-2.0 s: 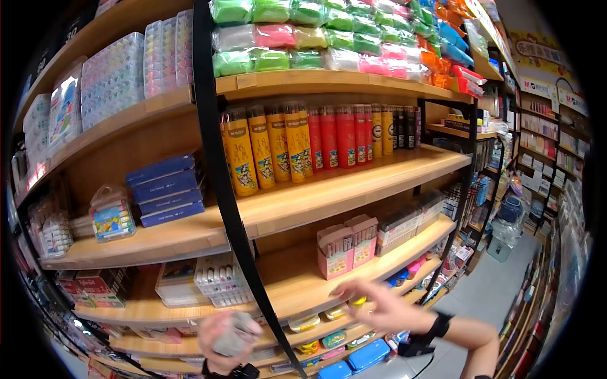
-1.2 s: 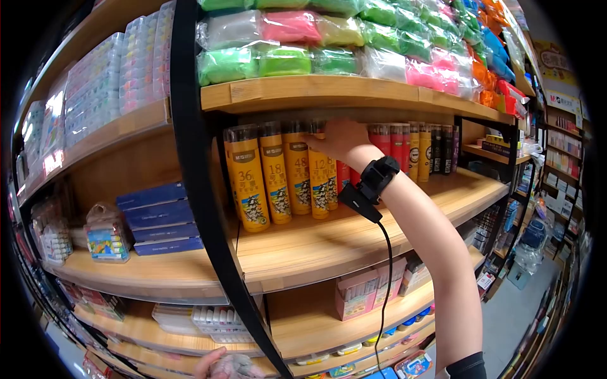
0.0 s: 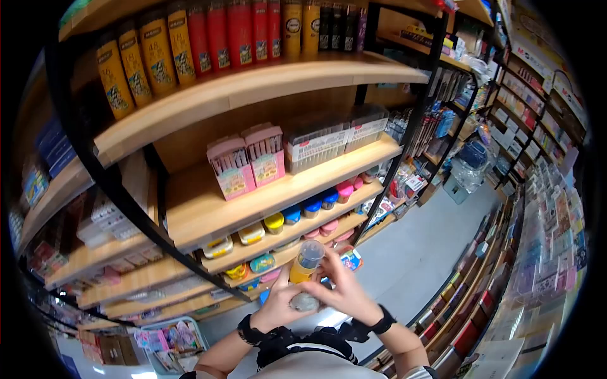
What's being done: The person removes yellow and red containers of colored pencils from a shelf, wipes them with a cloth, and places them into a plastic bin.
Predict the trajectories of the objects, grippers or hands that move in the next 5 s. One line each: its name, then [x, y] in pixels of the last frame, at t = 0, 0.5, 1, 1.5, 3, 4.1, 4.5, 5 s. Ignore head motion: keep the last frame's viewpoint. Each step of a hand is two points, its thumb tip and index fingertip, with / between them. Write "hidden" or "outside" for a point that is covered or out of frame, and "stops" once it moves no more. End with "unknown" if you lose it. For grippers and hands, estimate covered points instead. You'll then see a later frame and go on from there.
pink and gray cloth: [304, 301] [364, 286] [324, 284] [295, 276] [318, 178] [288, 182] stops
slim yellow 12-pencil tube: [305, 262] [314, 292] [308, 306] [292, 305] [208, 275] [276, 325] [265, 349] [253, 332]
left hand: [317, 308]/[320, 282] [351, 333]/[335, 293] [316, 313]/[298, 293] [295, 312]/[286, 294] [220, 273]/[196, 258] [289, 322]/[274, 311] [283, 344]/[259, 342] [275, 347]/[260, 349]
right hand: [298, 292]/[312, 252] [367, 287]/[370, 271] [326, 298]/[324, 282] [297, 286]/[294, 275] [323, 188]/[320, 178] [283, 294]/[265, 289] [273, 348]/[254, 347] [263, 331]/[257, 328]

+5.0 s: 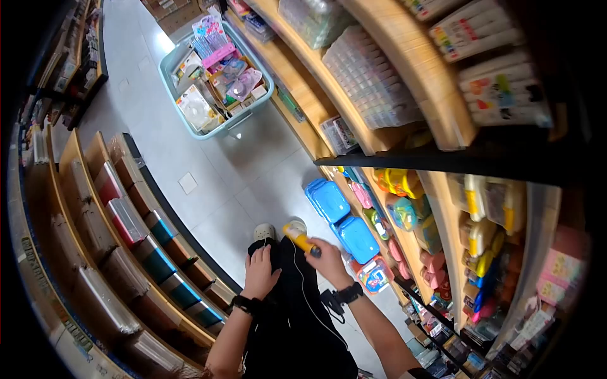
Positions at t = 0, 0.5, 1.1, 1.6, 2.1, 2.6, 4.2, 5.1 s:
slim yellow 12-pencil tube: [302, 240] [308, 176] [313, 172] [315, 172] hidden hidden hidden hidden
left hand: [279, 270]/[266, 246] [259, 254]/[254, 247] [256, 250]/[252, 245] [255, 253]/[251, 245] [274, 260]/[273, 243] unknown
right hand: [307, 254]/[309, 240] [309, 185]/[313, 178] [318, 177]/[322, 169] [322, 191]/[330, 179] [350, 274]/[348, 265] unknown

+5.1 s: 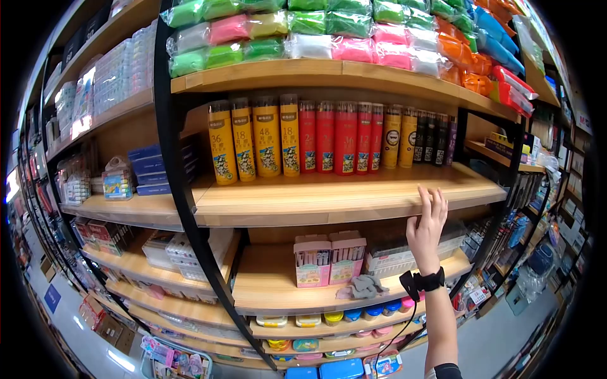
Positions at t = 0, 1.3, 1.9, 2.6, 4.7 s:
yellow 36-pencil tube: [222, 142] [222, 142] [221, 146] hidden [188, 373]

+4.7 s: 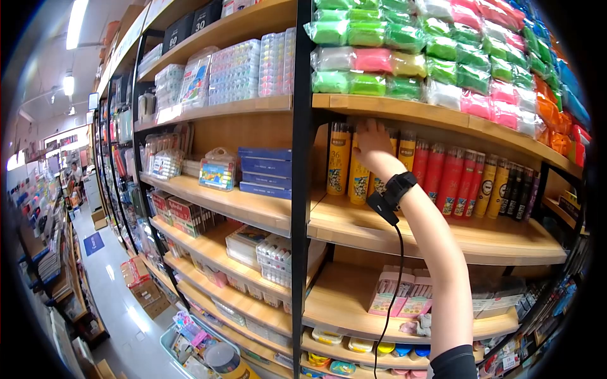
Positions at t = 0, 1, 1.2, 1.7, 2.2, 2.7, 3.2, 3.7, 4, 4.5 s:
yellow 36-pencil tube: [230, 363] [264, 376] outside outside outside [245, 375] [246, 365] stops
yellow 18-pencil tube: [359, 169] [386, 289] [312, 350] [247, 374] [241, 376] hidden hidden hidden [249, 365] [253, 363]
left hand: outside/[254, 378] outside/[272, 377] outside outside outside outside outside stops
right hand: [356, 149]/[361, 124] [430, 257]/[427, 222] [320, 362]/[313, 328] outside/[238, 369] outside/[226, 376] [246, 378]/[247, 371] [243, 367]/[245, 360] [244, 364]/[247, 359] [245, 364]/[250, 360] [248, 364]/[254, 362]

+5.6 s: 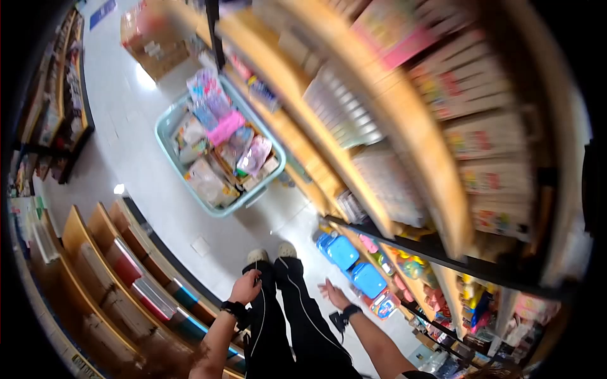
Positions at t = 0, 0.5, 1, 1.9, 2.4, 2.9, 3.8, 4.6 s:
left hand: [260, 283]/[258, 275] [378, 359]/[389, 346] unknown
right hand: [327, 280]/[318, 287] [453, 378]/[455, 355] unknown

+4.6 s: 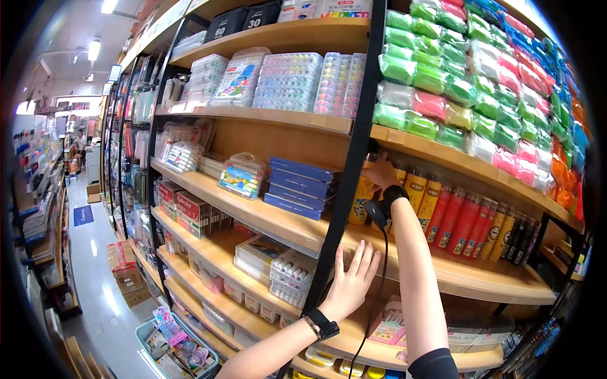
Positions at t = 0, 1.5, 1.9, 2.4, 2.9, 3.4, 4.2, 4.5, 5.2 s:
yellow 36-pencil tube: [363, 192] [393, 188] stops
right hand: [360, 170]/[382, 155] [344, 185]/[356, 184] [345, 186]/[355, 187] [346, 176]/[365, 173] [344, 171]/[364, 168] [341, 172]/[360, 165] [355, 168]/[375, 167] [356, 168]/[381, 161] [359, 170]/[384, 153]

